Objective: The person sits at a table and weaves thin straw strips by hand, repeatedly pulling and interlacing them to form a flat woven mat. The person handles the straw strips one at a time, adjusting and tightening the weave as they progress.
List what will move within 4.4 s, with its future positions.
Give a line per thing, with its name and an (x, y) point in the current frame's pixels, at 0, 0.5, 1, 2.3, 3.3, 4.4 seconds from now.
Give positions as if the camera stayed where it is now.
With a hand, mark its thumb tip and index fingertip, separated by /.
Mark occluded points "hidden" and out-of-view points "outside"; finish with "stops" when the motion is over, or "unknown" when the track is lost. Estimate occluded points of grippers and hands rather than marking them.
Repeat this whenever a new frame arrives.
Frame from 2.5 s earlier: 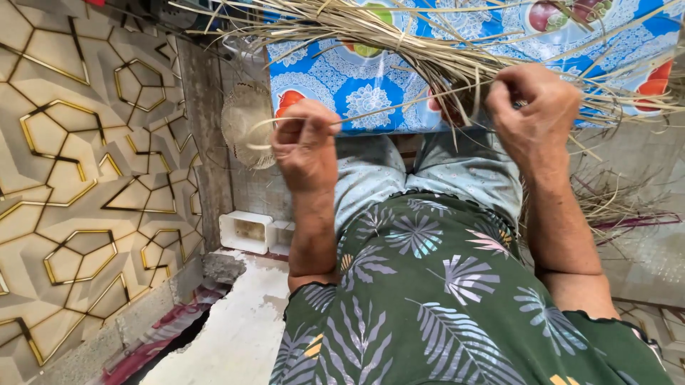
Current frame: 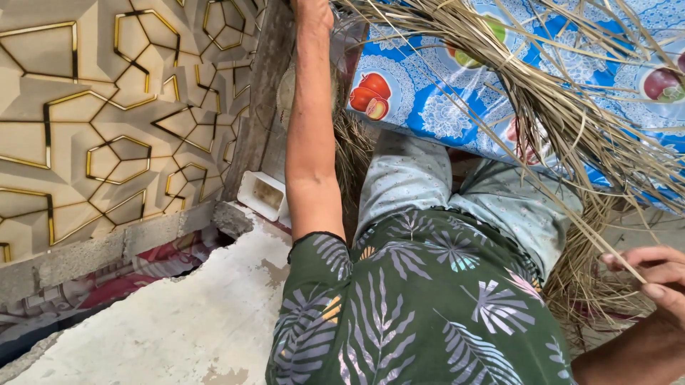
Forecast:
single straw strip: (503, 145) (503, 143) (452, 129) (510, 151) (501, 166) (507, 164)
right hand: (649, 283)/(637, 291) (666, 275)/(643, 270) (520, 208)/(517, 203) (514, 156)/(517, 151) (502, 172)/(506, 167) (503, 166)/(504, 173)

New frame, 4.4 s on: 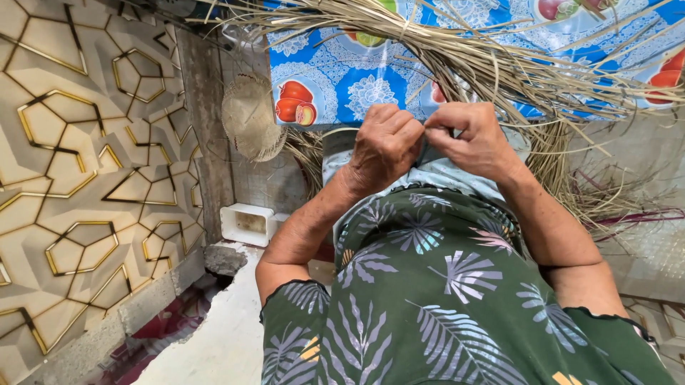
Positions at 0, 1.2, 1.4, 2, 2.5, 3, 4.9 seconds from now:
single straw strip: (424, 126) (416, 114) (415, 113) (386, 100) (309, 113) (367, 152) hidden
left hand: (425, 126)/(411, 139) (418, 117)/(415, 102) (417, 114)/(414, 104) (279, 102)/(293, 92) (94, 151)/(99, 143) (419, 134)/(415, 136) unknown
right hand: (424, 129)/(427, 135) (421, 118)/(424, 84) (420, 115)/(428, 77) (452, 103)/(449, 105) (551, 74)/(542, 77) (441, 132)/(431, 119) (679, 268)/(638, 218)

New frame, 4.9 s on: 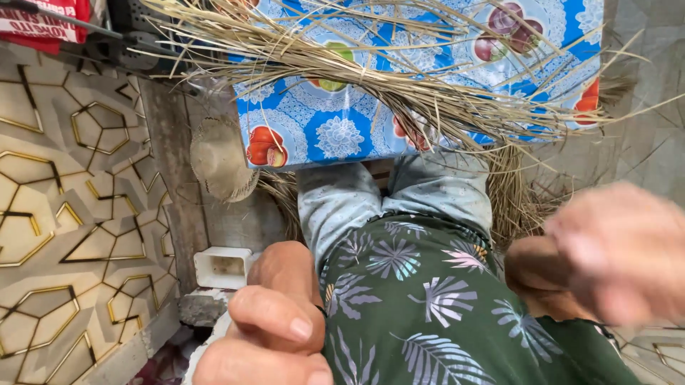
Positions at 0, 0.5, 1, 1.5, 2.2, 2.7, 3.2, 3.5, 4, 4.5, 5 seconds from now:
large tied straw bundle: (366, 79) (366, 79) (366, 79) (366, 79) (368, 71) (367, 59) outside (266, 18) stops
small bunch of loose straw strips: hidden hidden (412, 18) (412, 18) (404, 20) outside outside (367, 78) (381, 64) (412, 56) (411, 69)
right hand: (625, 301)/(584, 256) (672, 350)/(664, 363) (594, 92)/(594, 123) outside (409, 19)/(421, 1) outside outside (388, 74)/(388, 75) (405, 72)/(409, 66) (443, 47)/(440, 46) (398, 148)/(404, 143)

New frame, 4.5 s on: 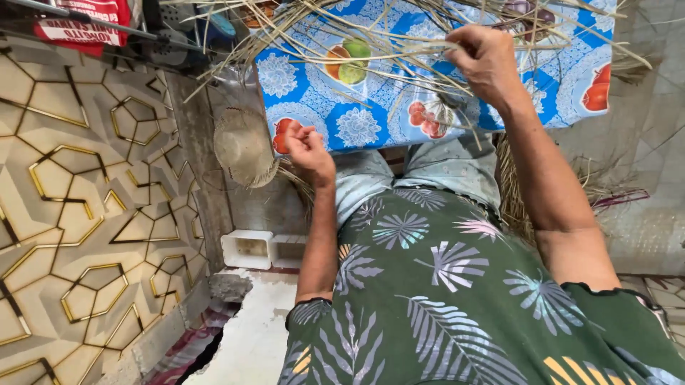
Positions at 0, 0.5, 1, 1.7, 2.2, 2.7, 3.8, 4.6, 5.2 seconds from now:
single straw strip: hidden (402, 130) (403, 114) (469, 150) (386, 151) (362, 137) (378, 114) (386, 130) (256, 134)
left hand: (310, 133)/(298, 121) (394, 119)/(396, 118) (302, 112)/(307, 117) (389, 139)/(382, 133) (387, 152)/(383, 156) (218, 233)/(233, 236) (390, 149)/(393, 149) (393, 148)/(393, 151) (265, 153)/(269, 163)
right hand: (450, 50)/(447, 48) (409, 141)/(415, 136) (495, 112)/(494, 111) (395, 142)/(387, 140) (388, 144)/(395, 144) (513, 55)/(499, 63) (444, 81)/(452, 86) (393, 137)/(404, 147) (591, 82)/(586, 113)

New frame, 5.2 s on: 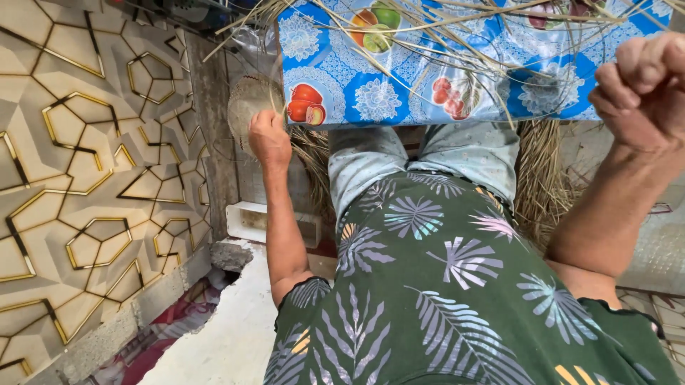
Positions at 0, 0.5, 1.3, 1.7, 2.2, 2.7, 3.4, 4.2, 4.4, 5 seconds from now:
single straw strip: (272, 91) (398, 93) (392, 85) (401, 124) (374, 100) (377, 100) (403, 121) (443, 75) (436, 82) (435, 99)
left hand: (280, 113)/(282, 123) (405, 122)/(406, 123) (283, 62)/(266, 52) (391, 105)/(408, 108) (297, 19)/(307, 39) (314, 35)/(271, 23) (378, 105)/(378, 108) (394, 75)/(400, 82) (376, 69)/(380, 75) (404, 73)/(404, 92)
right hand: (656, 45)/(642, 82) (418, 96)/(415, 99) (462, 121)/(456, 125) (410, 147)/(406, 147) (444, 165)/(442, 164) (448, 159)/(441, 132) (454, 117)/(457, 113) (510, 66)/(506, 70) (542, 95)/(538, 104) (418, 109)/(415, 90)

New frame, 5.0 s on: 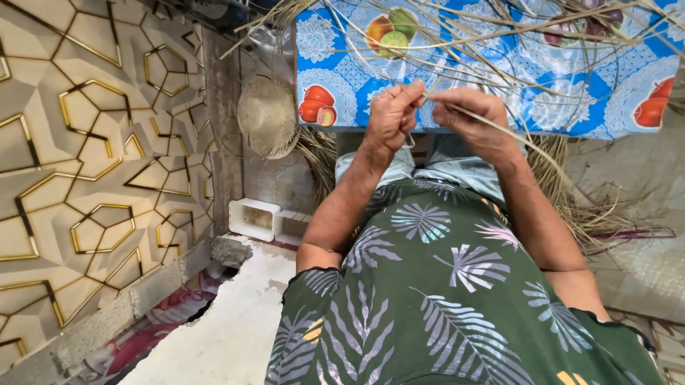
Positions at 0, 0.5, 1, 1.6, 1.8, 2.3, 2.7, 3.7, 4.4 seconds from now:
single straw strip: (449, 106) (479, 85) (436, 126) (433, 115) (428, 101) (449, 94) (463, 96) (422, 124) (449, 117)
left hand: (420, 78)/(420, 97) (392, 77)/(389, 86) (418, 94)/(416, 97) (426, 92)/(425, 89) (371, 58)/(372, 63) (372, 34)/(371, 27) (389, 16)/(384, 1) (386, 77)/(394, 83) (445, 121)/(450, 134)
right hand: (433, 114)/(432, 96) (587, 74)/(572, 82) (468, 103)/(473, 117) (436, 126)/(445, 139) (481, 150)/(487, 163) (513, 158)/(506, 149) (527, 176)/(523, 167) (455, 153)/(447, 143) (462, 104)/(458, 82)

